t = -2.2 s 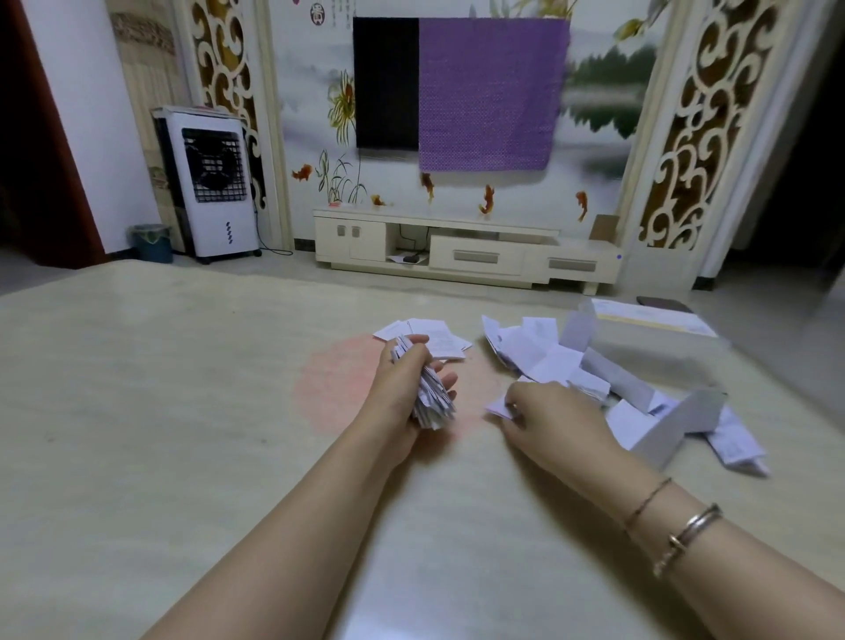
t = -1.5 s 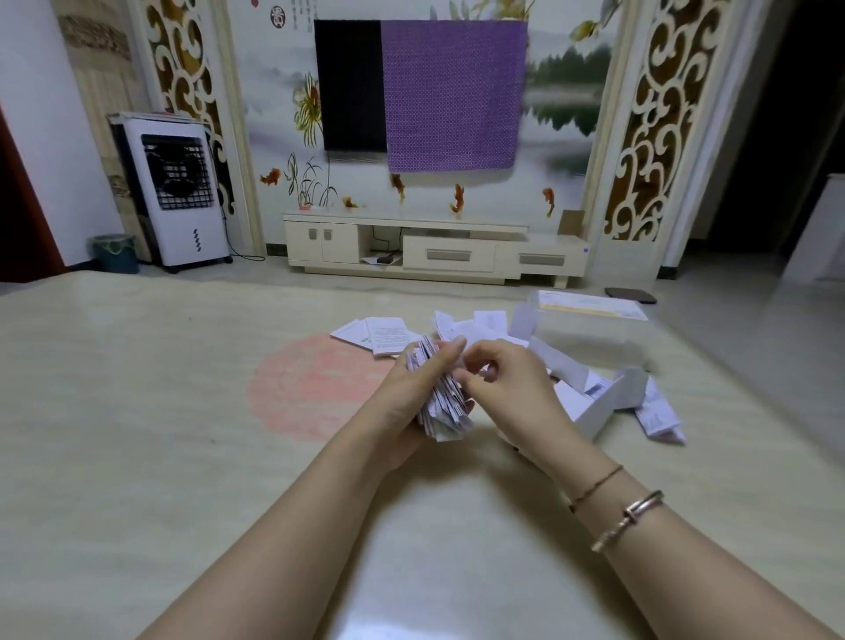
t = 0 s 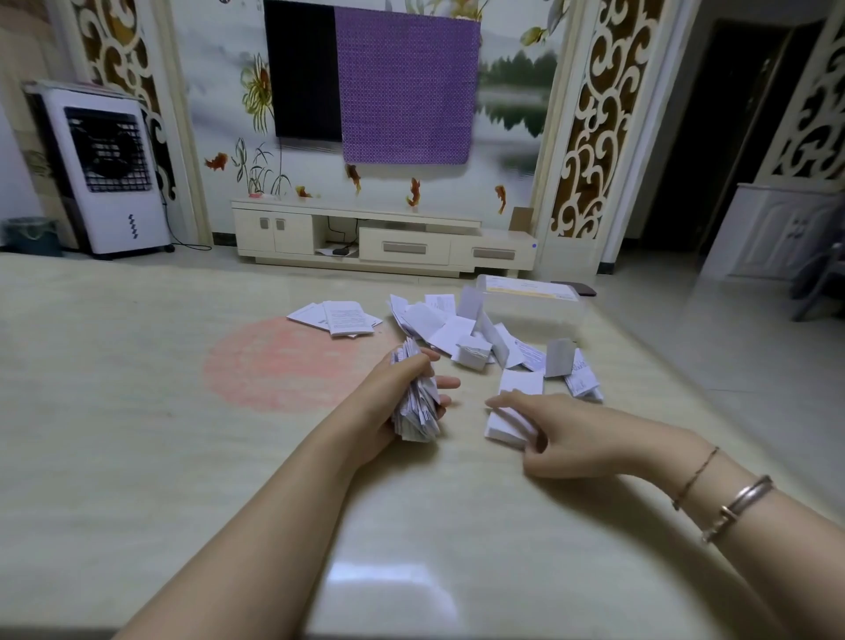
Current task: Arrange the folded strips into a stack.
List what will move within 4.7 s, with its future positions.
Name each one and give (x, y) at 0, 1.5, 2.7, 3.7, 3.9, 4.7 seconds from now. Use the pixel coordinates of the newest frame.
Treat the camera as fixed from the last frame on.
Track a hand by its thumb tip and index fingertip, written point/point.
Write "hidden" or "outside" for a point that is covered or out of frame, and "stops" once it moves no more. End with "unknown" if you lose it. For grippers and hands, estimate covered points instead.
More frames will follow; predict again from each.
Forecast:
stack of folded paper strips: (416, 399) (415, 368) (397, 363) (388, 358) (390, 353) (386, 362)
folded white paper strip: (473, 351) (473, 351) (476, 346) (399, 316) (394, 332) hidden
folded white paper strip: (452, 334) (452, 334) (452, 334) (452, 334) (452, 334) (425, 332)
left hand: (431, 370)/(440, 360) (425, 330)/(427, 322) (409, 336)/(412, 319) (391, 308)/(399, 319) (391, 297)/(399, 313) (392, 323)/(388, 317)
right hand: (529, 446)/(485, 408) (522, 362)/(503, 344) (487, 353)/(480, 354) (423, 316)/(408, 313) (406, 333)/(391, 328) (452, 333)/(459, 342)

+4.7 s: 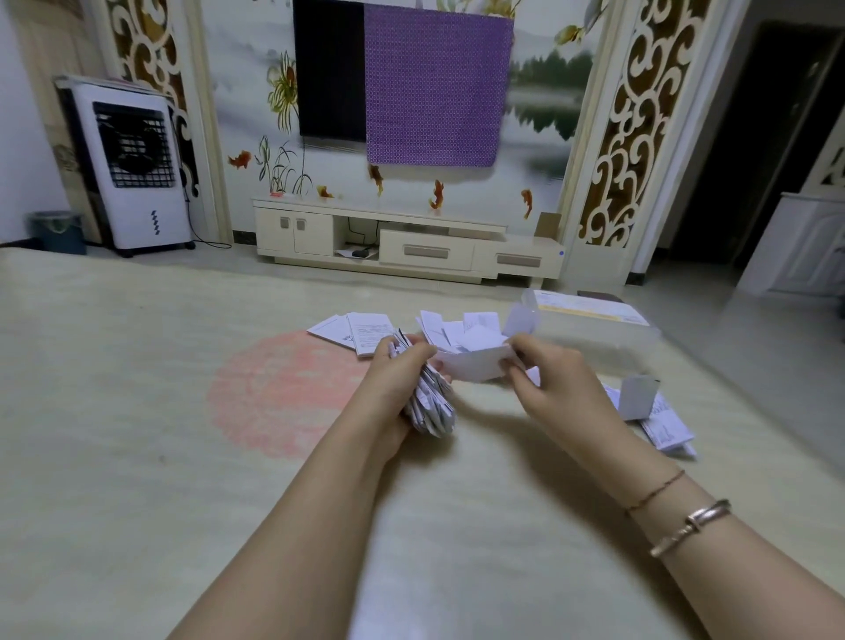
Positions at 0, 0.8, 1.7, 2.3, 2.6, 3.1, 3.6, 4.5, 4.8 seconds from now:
folded white paper strip: (481, 338) (486, 349) (441, 371) hidden hidden hidden hidden hidden hidden
folded white paper strip: hidden hidden hidden (480, 346) (446, 355) (457, 379) hidden hidden hidden
left hand: (436, 348)/(430, 341) (436, 335)/(436, 348) (448, 343)/(459, 350) (423, 333)/(438, 347) (439, 321)/(459, 347) (454, 351)/(474, 338) (428, 335)/(437, 318) (485, 401)/(464, 358) (449, 352)/(438, 337)
right hand: (509, 363)/(518, 376) (515, 374)/(496, 342) (453, 352)/(448, 334) (513, 321)/(503, 324) (453, 352)/(443, 353) (434, 346)/(440, 343) (448, 376)/(446, 351) (499, 415)/(479, 415) (536, 332)/(553, 313)

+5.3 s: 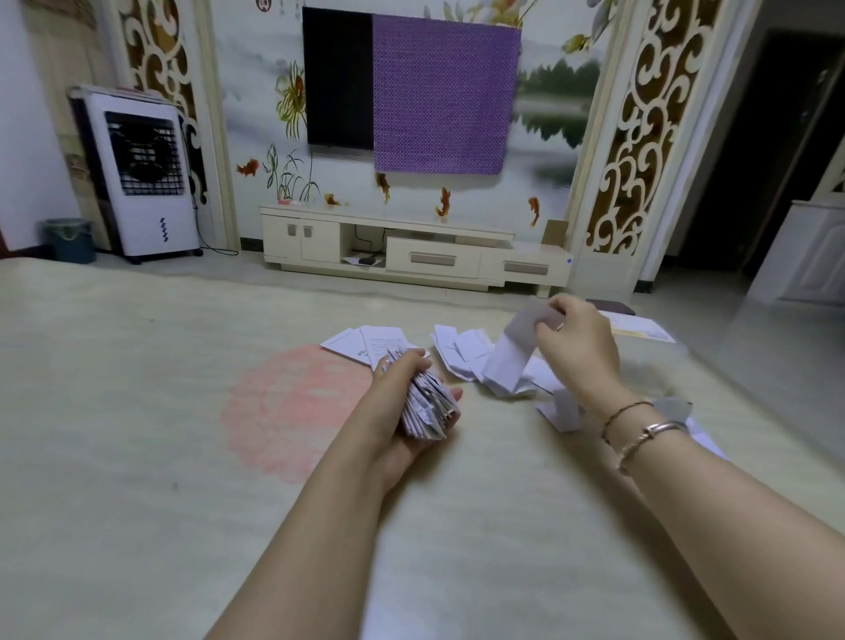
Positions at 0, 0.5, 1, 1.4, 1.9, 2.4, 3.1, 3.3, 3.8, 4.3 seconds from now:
stack of folded paper strips: (425, 402) (428, 395) (407, 393) (427, 399) (405, 395) (404, 397) (436, 413) (413, 407) (402, 395) (417, 397)
folded white paper strip: (518, 346) (445, 380) hidden hidden hidden hidden hidden hidden hidden hidden
folded white paper strip: (501, 372) (485, 369) (472, 367) (447, 363) hidden hidden hidden hidden hidden hidden
folded white paper strip: hidden hidden hidden hidden (455, 359) (455, 358) (458, 390) (435, 388) hidden hidden
folded white paper strip: (446, 343) (446, 343) (446, 343) (446, 343) (446, 343) (446, 343) (446, 343) (446, 343) (437, 345) (454, 366)
left hand: (434, 359)/(436, 349) (440, 338)/(454, 353) (422, 358)/(411, 353) (455, 344)/(454, 342) (420, 364)/(415, 342) (414, 357)/(411, 358) (469, 376)/(475, 366) (429, 371)/(423, 370) (414, 364)/(409, 353) (436, 365)/(446, 347)
right hand: (552, 325)/(542, 318) (465, 392)/(430, 370) (499, 353)/(481, 362) (448, 366)/(429, 357) (475, 374)/(448, 345) (493, 341)/(483, 342) (463, 373)/(467, 375) (458, 366)/(457, 351) (473, 339)/(472, 349) (462, 373)/(458, 392)

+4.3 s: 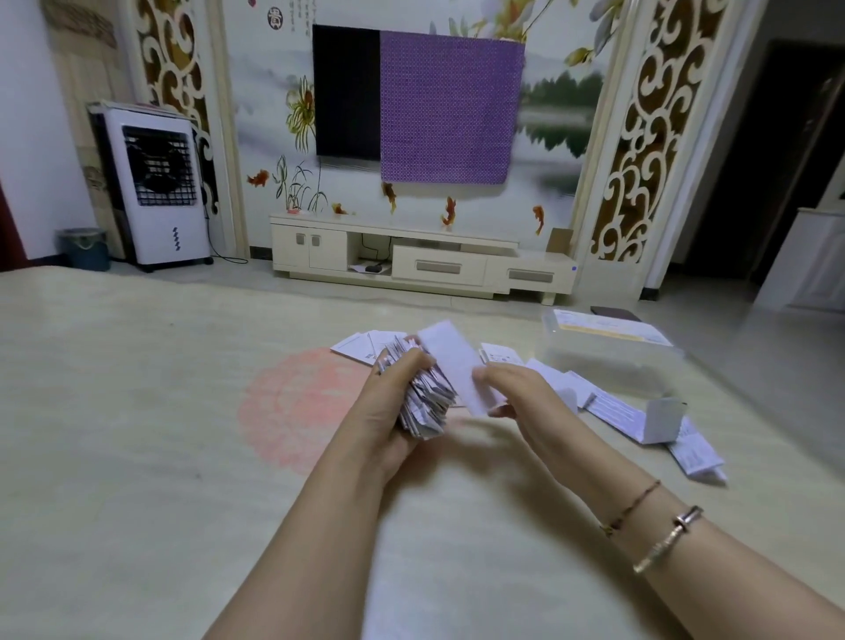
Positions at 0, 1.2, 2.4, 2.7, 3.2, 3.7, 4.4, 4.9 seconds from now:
stack of folded paper strips: (422, 395) (414, 400) (411, 397) (441, 404) (444, 413) (432, 401) (450, 413) (530, 439)
folded white paper strip: hidden (463, 398) (482, 364) (471, 383) (480, 374) (457, 378) hidden hidden
long bent white paper strip: (646, 422) (646, 422) (646, 422) (646, 422) (646, 422) (646, 422) (646, 422) (663, 417)
left hand: (440, 364)/(450, 348) (432, 352)/(434, 359) (421, 352)/(419, 346) (473, 362)/(463, 352) (473, 374)/(465, 359) (456, 373)/(442, 347) (471, 374)/(467, 369) (556, 400)/(555, 398)
right hand: (464, 372)/(461, 390) (453, 414)/(416, 372) (488, 372)/(488, 358) (461, 392)/(476, 374) (495, 380)/(486, 352) (467, 376)/(479, 344) (566, 391)/(523, 354) (685, 420)/(677, 420)

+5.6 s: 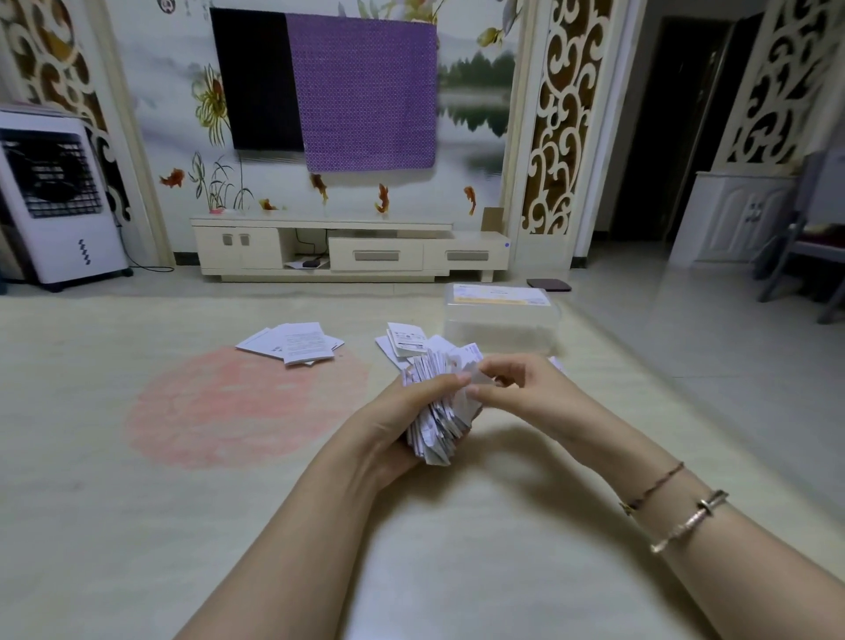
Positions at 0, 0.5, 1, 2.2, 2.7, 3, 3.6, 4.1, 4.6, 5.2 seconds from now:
stack of folded paper strips: (438, 414) (434, 418) (419, 415) (392, 408) (406, 411) (408, 411) (359, 400) (371, 403) stops
folded white paper strip: (473, 361) (473, 361) (473, 361) (486, 368) (446, 385) (444, 365) hidden hidden hidden hidden
small folded white paper strip: (448, 376) (448, 376) (448, 376) (448, 376) (446, 370) (444, 366) (441, 358) (390, 358) hidden hidden
left hand: (473, 379)/(488, 370) (458, 389)/(472, 361) (442, 380)/(449, 360) (403, 374)/(410, 365) (427, 380)/(445, 368) (438, 374)/(456, 367) (379, 363)/(378, 358) (397, 356)/(406, 347) (382, 363)/(379, 350) (383, 365)/(381, 356)
right hand: (461, 389)/(454, 392) (547, 415)/(520, 376) (564, 371)/(558, 378) (498, 367)/(502, 376) (451, 380)/(449, 377) (426, 376)/(426, 367) (448, 344)/(442, 340) (384, 365)/(394, 351) (447, 379)/(453, 364) (450, 368)/(469, 373)

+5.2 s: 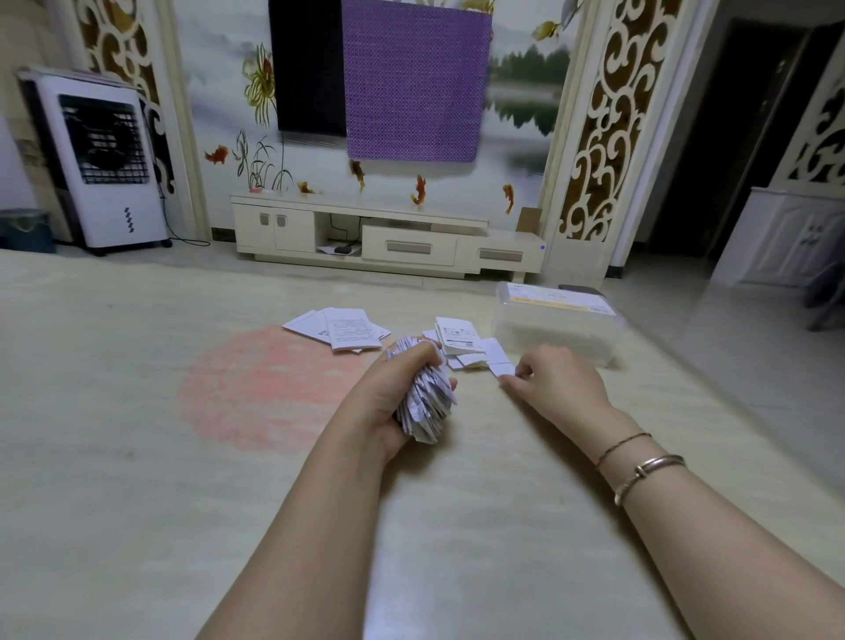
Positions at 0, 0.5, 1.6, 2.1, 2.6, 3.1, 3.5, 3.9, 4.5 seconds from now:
stack of folded paper strips: (425, 397) (427, 396) (421, 393) (417, 383) (392, 378) (411, 390) (423, 394) (396, 385) (384, 382)
folded white paper strip: (498, 358) (494, 356) (466, 366) hidden hidden hidden hidden hidden hidden
folded white paper strip: (469, 359) (469, 359) hidden hidden (447, 336) (479, 334) (453, 358) hidden hidden
left hand: (445, 361)/(444, 351) (449, 361)/(445, 352) (450, 346)/(449, 345) (438, 347)/(438, 343) (400, 342)/(400, 352) (430, 347)/(420, 351) (448, 352)/(457, 351) (411, 346)/(408, 327) (393, 353)/(383, 358)
right hand: (506, 371)/(525, 377) (531, 373)/(532, 379) (478, 363)/(477, 373) (460, 351)/(462, 342) (462, 347)/(472, 358) (512, 321)/(499, 327) (464, 350)/(454, 355) (454, 333)/(447, 313) (439, 346)/(458, 337)

